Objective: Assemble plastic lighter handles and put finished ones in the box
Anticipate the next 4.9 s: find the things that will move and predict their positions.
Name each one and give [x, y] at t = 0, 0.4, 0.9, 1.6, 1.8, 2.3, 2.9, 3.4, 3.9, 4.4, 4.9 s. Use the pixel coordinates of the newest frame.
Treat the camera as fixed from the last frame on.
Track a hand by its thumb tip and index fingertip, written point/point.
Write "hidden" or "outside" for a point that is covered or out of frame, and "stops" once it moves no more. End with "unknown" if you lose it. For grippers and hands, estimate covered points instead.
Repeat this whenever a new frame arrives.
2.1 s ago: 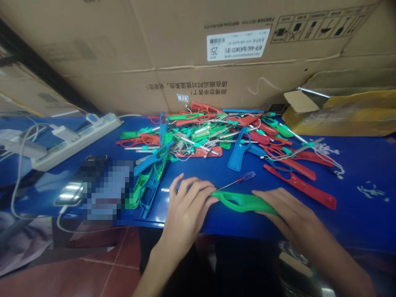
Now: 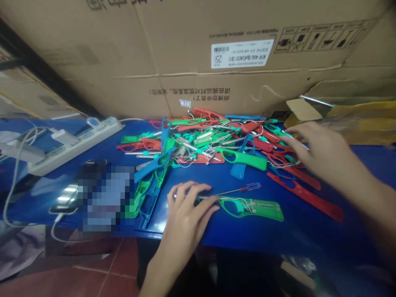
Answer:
green plastic handle shell: [278, 131] [286, 137] [277, 161] [259, 214] [253, 210] [254, 203] [285, 183] [280, 184] [275, 184] [264, 190] [251, 203]
left hand: [214, 203]/[219, 197] [212, 204]/[220, 204] [220, 212]/[214, 183] [217, 205]/[222, 200] [215, 204]/[221, 199] [215, 202]/[221, 193] [249, 220]/[244, 201] [252, 220]/[244, 203] [254, 224]/[243, 204] [222, 203]/[224, 191] [213, 203]/[221, 195]
right hand: [280, 137]/[282, 134] [278, 136]/[297, 144] unknown

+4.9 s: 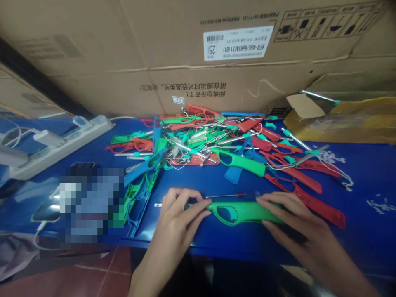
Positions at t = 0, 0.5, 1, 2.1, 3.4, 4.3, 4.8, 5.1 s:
green lighter body with metal tube: [236, 215] [235, 216] [236, 216] [239, 216] [223, 234] [246, 263] [199, 242] [198, 210]
green plastic handle shell: [246, 212] [244, 213] [245, 213] [246, 214] [234, 261] [249, 282] [196, 267] [198, 228]
left hand: [206, 209]/[215, 201] [204, 208]/[214, 201] [204, 209]/[213, 201] [209, 206]/[212, 210] [234, 226]/[239, 231] [262, 280]/[256, 228] [196, 217]/[221, 206] [194, 184]/[210, 178]
right hand: [265, 222]/[254, 202] [261, 224]/[252, 207] [258, 224]/[251, 206] [261, 223]/[254, 209] [290, 246]/[275, 273] [250, 268]/[240, 253] [290, 201]/[289, 188] [365, 196]/[364, 199]

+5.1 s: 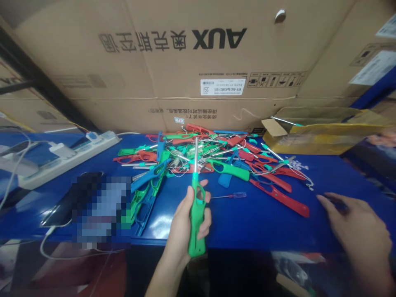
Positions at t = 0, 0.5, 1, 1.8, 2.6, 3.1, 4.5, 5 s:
green lighter body with metal tube: [197, 206] [202, 206] [203, 206] [201, 205] [189, 198] [188, 200] [188, 190] [189, 189]
green plastic handle shell: [198, 220] [202, 218] [202, 219] [202, 218] [193, 209] [192, 210] [191, 198] [193, 198]
small screwdriver with clear purple handle: [231, 196] [231, 196] [231, 196] [231, 196] [231, 196] [231, 196] [248, 218] [238, 214]
tiny silver screw: hidden hidden hidden [313, 189] [204, 232] [202, 230] hidden hidden
left hand: [194, 185]/[207, 182] [198, 185]/[214, 185] [199, 185]/[215, 185] [198, 184]/[213, 183] [182, 184]/[189, 179] [179, 185]/[189, 180] [181, 183]/[191, 178] [183, 182]/[192, 176]

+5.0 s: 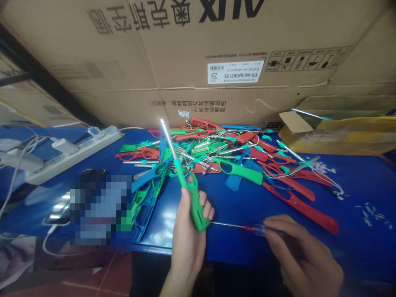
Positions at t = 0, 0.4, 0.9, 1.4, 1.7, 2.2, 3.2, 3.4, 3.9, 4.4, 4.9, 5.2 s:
green lighter body with metal tube: [192, 194] [192, 192] [198, 189] [200, 189] [196, 190] [198, 191] [196, 188] stops
green plastic handle shell: [197, 204] [197, 203] [203, 201] [205, 200] [202, 200] [203, 201] [201, 200] stops
small screwdriver with clear purple handle: [250, 229] [243, 230] [248, 235] [243, 241] [242, 237] [244, 237] [247, 230] [246, 232] stops
left hand: [185, 185]/[196, 179] [190, 187]/[198, 181] [201, 188]/[210, 193] [203, 189]/[212, 195] [198, 189]/[209, 194] [200, 190]/[210, 196] [197, 190]/[201, 180] stops
right hand: [266, 228]/[263, 228] [257, 242]/[252, 236] [242, 242]/[239, 230] [240, 241]/[238, 241] [241, 238]/[234, 238] [238, 237]/[237, 238] [247, 236]/[242, 232] [244, 240]/[241, 223] [248, 236]/[246, 229] [248, 238]/[248, 231] [247, 234]/[247, 236] [248, 237]/[245, 229]

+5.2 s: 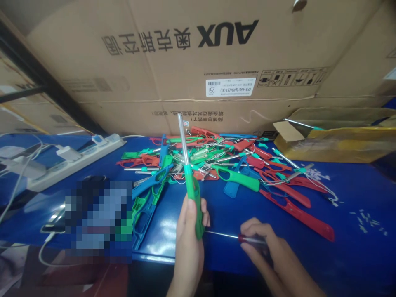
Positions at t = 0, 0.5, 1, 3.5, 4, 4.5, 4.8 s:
left hand: [193, 194]/[198, 185] [194, 194]/[198, 185] [194, 195]/[198, 185] [195, 196]/[197, 186] [195, 196]/[197, 187] [195, 196]/[199, 187] [195, 195]/[203, 192]
right hand: [246, 243]/[243, 235] [244, 244]/[245, 246] [241, 246]/[241, 245] unknown

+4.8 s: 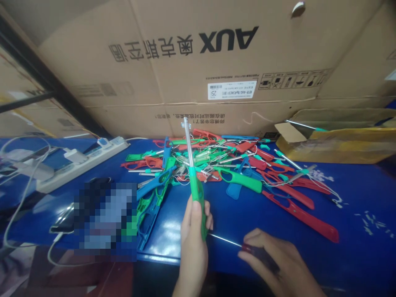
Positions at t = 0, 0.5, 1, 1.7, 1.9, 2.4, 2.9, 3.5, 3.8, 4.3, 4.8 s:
green lighter body with metal tube: [197, 197] [198, 197] [197, 197] [196, 196] [196, 196] [196, 197] [196, 197] [197, 197] [188, 197] [219, 215] [323, 217]
green plastic handle shell: [202, 208] [203, 208] [202, 208] [201, 207] [201, 207] [201, 207] [202, 208] [201, 208] [197, 207] [226, 214] [314, 225]
small screwdriver with clear purple handle: [246, 247] [247, 246] [245, 239] [245, 240] [245, 242] [243, 245] [246, 249] [241, 245] [248, 218] [242, 212] [236, 205]
left hand: [199, 197]/[207, 194] [199, 196]/[208, 196] [198, 196]/[205, 193] [197, 197]/[204, 192] [197, 198]/[207, 200] [197, 198]/[207, 203] [197, 197]/[205, 192] [192, 198]/[203, 193] [187, 198]/[196, 194] [231, 219]/[218, 205] [230, 215]/[230, 206]
right hand: [243, 252]/[243, 252] [245, 253]/[245, 254] [245, 244]/[243, 241] [242, 247]/[241, 237] [242, 246]/[244, 247] [238, 247]/[244, 249] [235, 250]/[237, 245] [242, 243]/[241, 247] [251, 223]/[248, 205] [232, 219]/[226, 209] [319, 209]/[301, 224]

